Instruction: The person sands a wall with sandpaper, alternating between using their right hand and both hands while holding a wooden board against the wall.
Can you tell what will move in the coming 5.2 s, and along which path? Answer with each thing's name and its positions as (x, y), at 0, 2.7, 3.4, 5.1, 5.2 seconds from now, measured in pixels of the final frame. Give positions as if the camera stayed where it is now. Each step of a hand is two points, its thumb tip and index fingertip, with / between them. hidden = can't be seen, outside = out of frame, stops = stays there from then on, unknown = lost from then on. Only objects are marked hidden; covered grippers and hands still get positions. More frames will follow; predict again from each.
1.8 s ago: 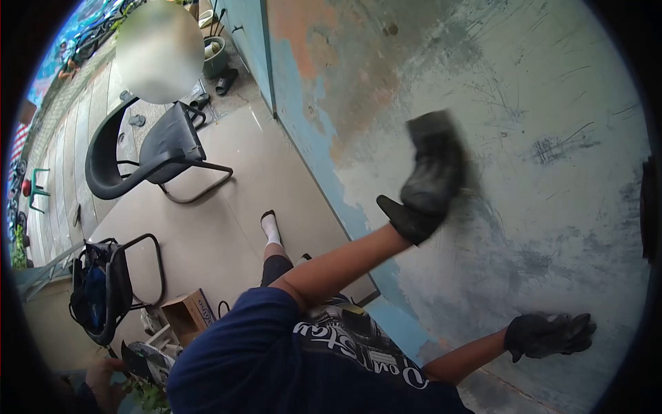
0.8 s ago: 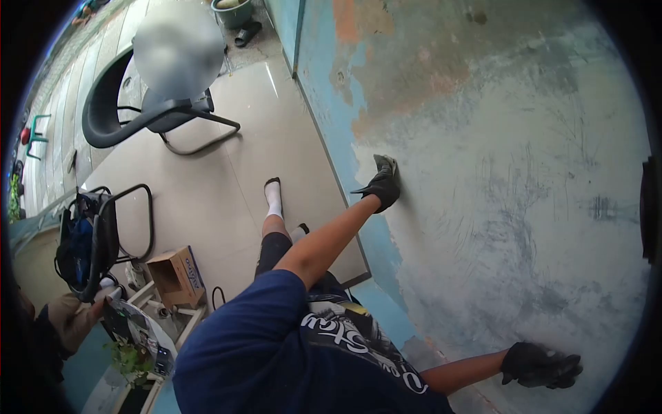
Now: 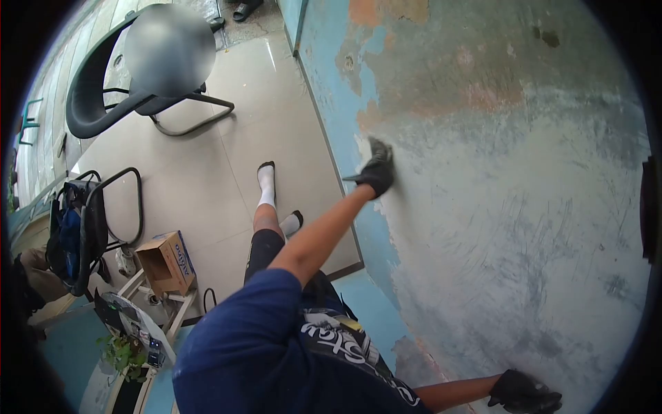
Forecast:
dark sandpaper sheet: (380, 150) (371, 175) (469, 146) (470, 176) (600, 184)
left hand: (381, 171)/(390, 154) (377, 190)/(374, 173) (470, 200)/(487, 169) (481, 192)/(483, 148) (542, 230)/(585, 202)
right hand: (551, 384)/(565, 392) (545, 374)/(562, 376) (546, 392)/(560, 390) outside/(555, 410) outside/(554, 409)

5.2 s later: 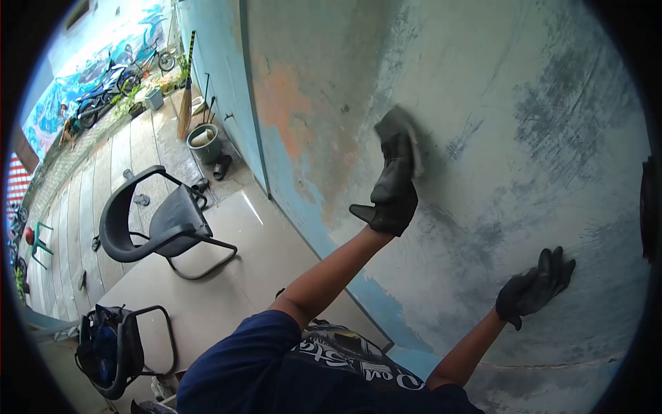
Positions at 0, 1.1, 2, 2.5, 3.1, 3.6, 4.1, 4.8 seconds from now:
dark sandpaper sheet: (398, 137) (378, 202) (347, 203) (334, 184) (314, 189) (447, 98) (483, 119) (536, 233)
left hand: (397, 185)/(393, 152) (382, 231)/(386, 197) (330, 197)/(338, 184) (306, 176)/(321, 156) (305, 182)/(313, 179) (280, 166)/(293, 160) (279, 113)/(288, 109) (351, 71)/(358, 72)
right hand: (543, 267)/(549, 250) (514, 284)/(523, 264) (358, 237)/(404, 219) (318, 206)/(341, 190) (306, 193)/(317, 188) (487, 98)/(503, 86) (516, 135)/(527, 132) (505, 215)/(514, 201)

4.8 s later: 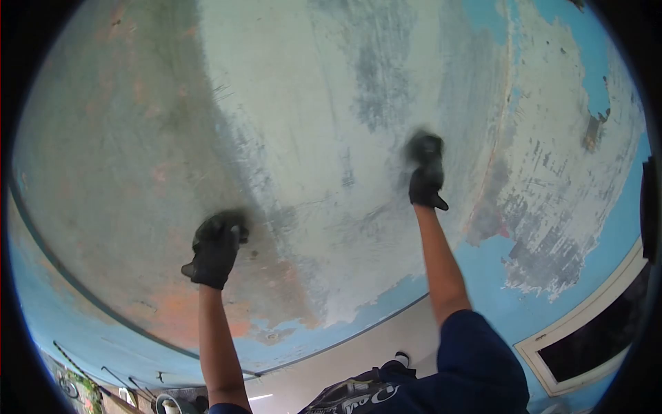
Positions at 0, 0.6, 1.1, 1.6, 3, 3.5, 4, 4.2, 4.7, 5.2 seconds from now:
dark sandpaper sheet: (423, 149) (453, 148) (439, 165) (422, 161) (463, 184) (466, 183) (469, 177) (467, 220) (474, 207) (460, 201)
left hand: (234, 227)/(238, 222) (234, 226)/(240, 220) (232, 227)/(238, 220) (232, 225)/(239, 221) (293, 202)/(283, 201) (318, 193)/(312, 198) (331, 187)/(323, 202) (328, 186)/(322, 199) (316, 188)/(316, 199) (311, 187)/(315, 201)
right hand: (402, 166)/(395, 156) (424, 162)/(419, 147) (436, 176)/(435, 163) (431, 174)/(436, 167) (464, 191)/(468, 182) (470, 196)/(472, 186) (483, 204)/(477, 187) (462, 213)/(463, 216) (477, 233)/(474, 214) (466, 210)/(469, 200)

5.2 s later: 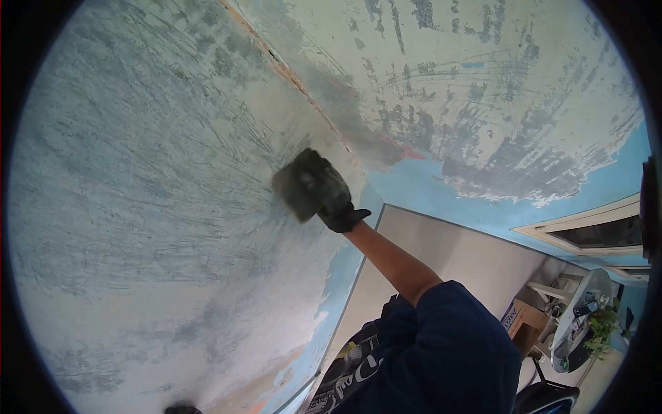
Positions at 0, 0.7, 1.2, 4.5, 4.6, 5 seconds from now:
dark sandpaper sheet: (301, 186) (350, 176) (347, 174) hidden (317, 223) (309, 261)
right hand: (322, 187)/(315, 170) (344, 192)/(348, 176) (352, 187)/(355, 171) unknown

